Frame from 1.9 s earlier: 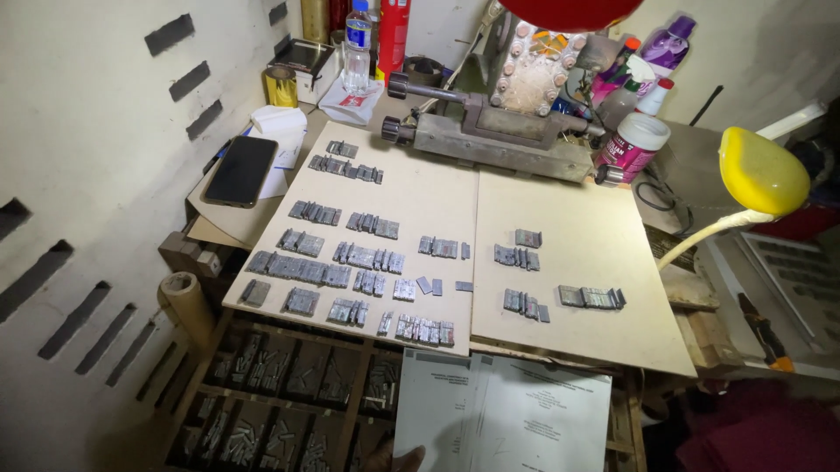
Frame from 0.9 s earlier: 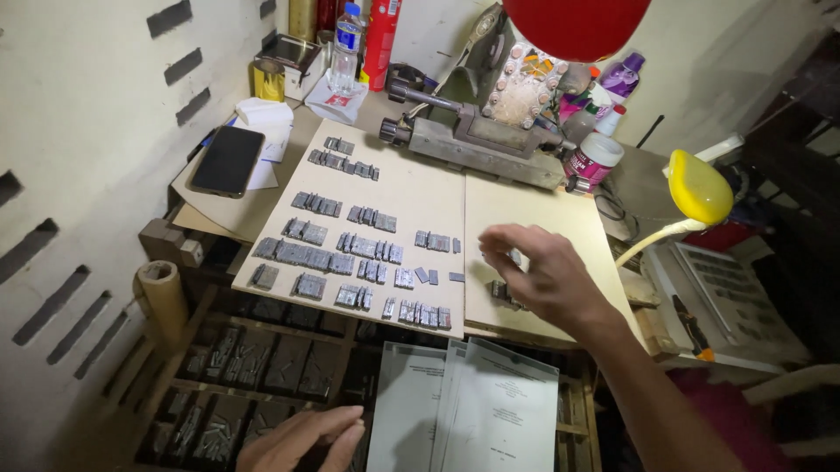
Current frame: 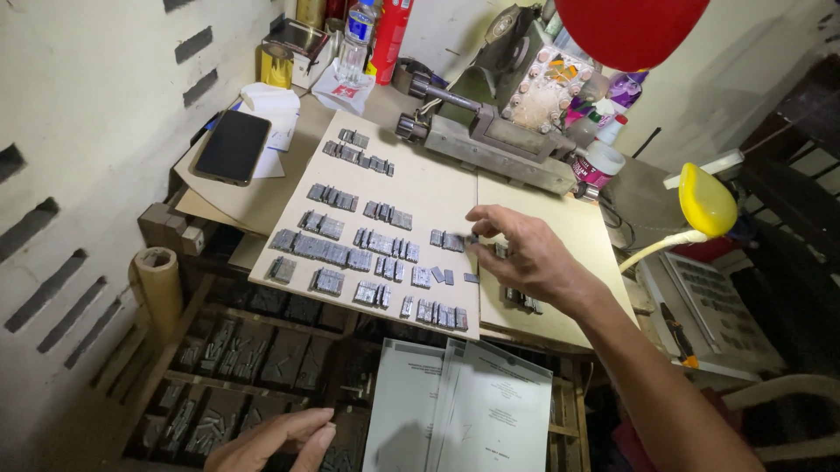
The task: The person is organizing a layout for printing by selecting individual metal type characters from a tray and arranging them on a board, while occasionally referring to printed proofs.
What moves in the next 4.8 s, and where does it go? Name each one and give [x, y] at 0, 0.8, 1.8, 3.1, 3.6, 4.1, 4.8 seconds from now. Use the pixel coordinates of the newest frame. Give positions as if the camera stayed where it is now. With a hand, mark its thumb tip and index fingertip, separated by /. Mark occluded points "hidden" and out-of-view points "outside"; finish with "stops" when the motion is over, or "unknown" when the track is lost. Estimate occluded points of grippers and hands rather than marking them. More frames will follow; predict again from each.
left hand: [330, 425]/[339, 405] [324, 429]/[334, 410] [372, 253]/[413, 246] [396, 225]/[436, 240] [395, 244]/[428, 260] [404, 258]/[425, 278] [159, 354]/[179, 306]
right hand: [472, 252]/[467, 220] [465, 249]/[457, 227] [460, 255]/[452, 223] [459, 246]/[445, 210] [462, 256]/[444, 220] [464, 271]/[447, 233] [468, 246]/[452, 236]

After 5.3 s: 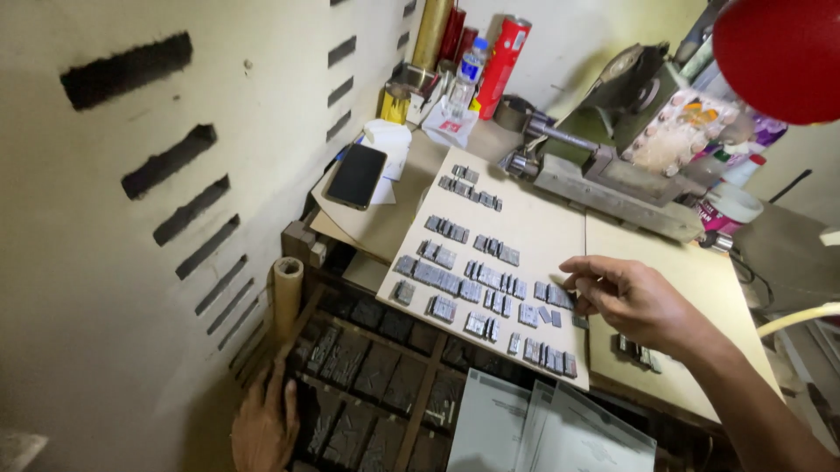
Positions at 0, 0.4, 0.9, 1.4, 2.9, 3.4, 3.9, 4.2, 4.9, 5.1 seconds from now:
row of metal type: [553, 295] [553, 295] [548, 291] [543, 295] [552, 274] [549, 272] [552, 268] [560, 268] stops
right hand: [578, 285]/[559, 271] [571, 292]/[557, 272] [539, 273]/[555, 279] [539, 278]/[556, 266] [541, 258]/[561, 233] [542, 256]/[560, 233] [542, 253]/[561, 235] [581, 262]/[585, 256] [579, 324]/[573, 322] [582, 324]/[579, 324]

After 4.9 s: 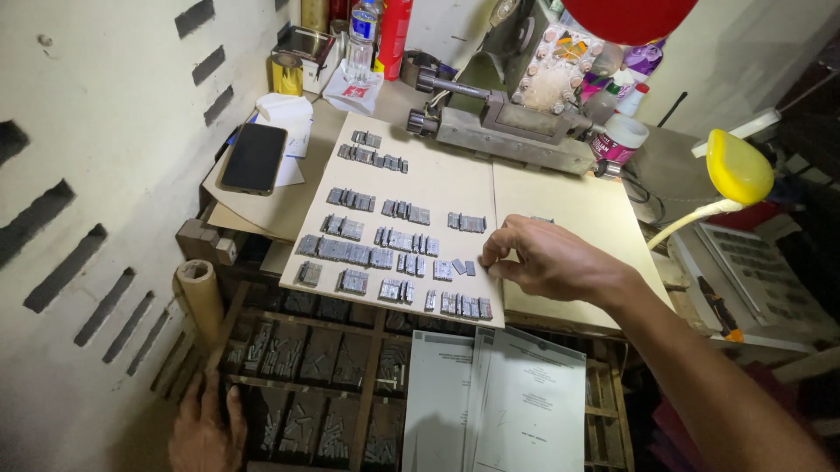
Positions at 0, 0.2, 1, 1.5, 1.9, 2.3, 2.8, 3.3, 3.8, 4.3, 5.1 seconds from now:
bunch of flat metal spacers: [470, 267] [470, 268] [461, 267] [473, 196] [465, 194] stops
small square block of metal type: [442, 270] [442, 270] [442, 270] [442, 270] [442, 270] [444, 271] [454, 261] hidden hidden hidden [477, 248]
right hand: [491, 273]/[486, 272] [491, 273]/[489, 272] [467, 284]/[453, 269] [468, 209]/[468, 206] [456, 243]/[462, 253] [440, 263]/[454, 268] [448, 255]/[460, 255] [426, 251]/[451, 266] [406, 259]/[424, 276] [420, 278]/[448, 283] [463, 277]/[479, 279]

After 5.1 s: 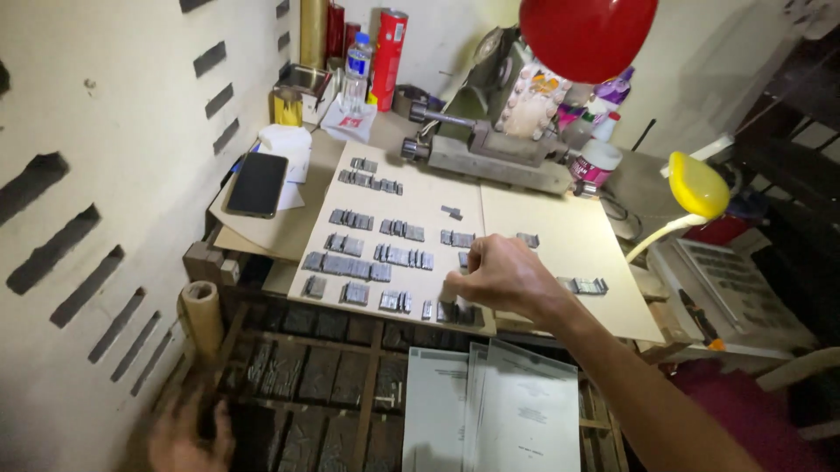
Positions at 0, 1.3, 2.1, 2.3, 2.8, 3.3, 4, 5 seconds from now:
row of metal type: [457, 239] [467, 241] [472, 235] [462, 249] [430, 280] [428, 279] [420, 282] hidden
left hand: [224, 402]/[202, 380] [451, 245]/[469, 195] [464, 238]/[473, 223] [450, 255]/[460, 238] [415, 286]/[423, 268] [415, 284]/[432, 265] [373, 255]/[401, 257] [288, 281]/[312, 259]
right hand: [453, 286]/[467, 287] [476, 252]/[465, 224] [483, 245]/[477, 237] [475, 258]/[468, 253] [443, 293]/[435, 288] [441, 291]/[433, 284] [443, 293]/[434, 287] [409, 280]/[386, 268]

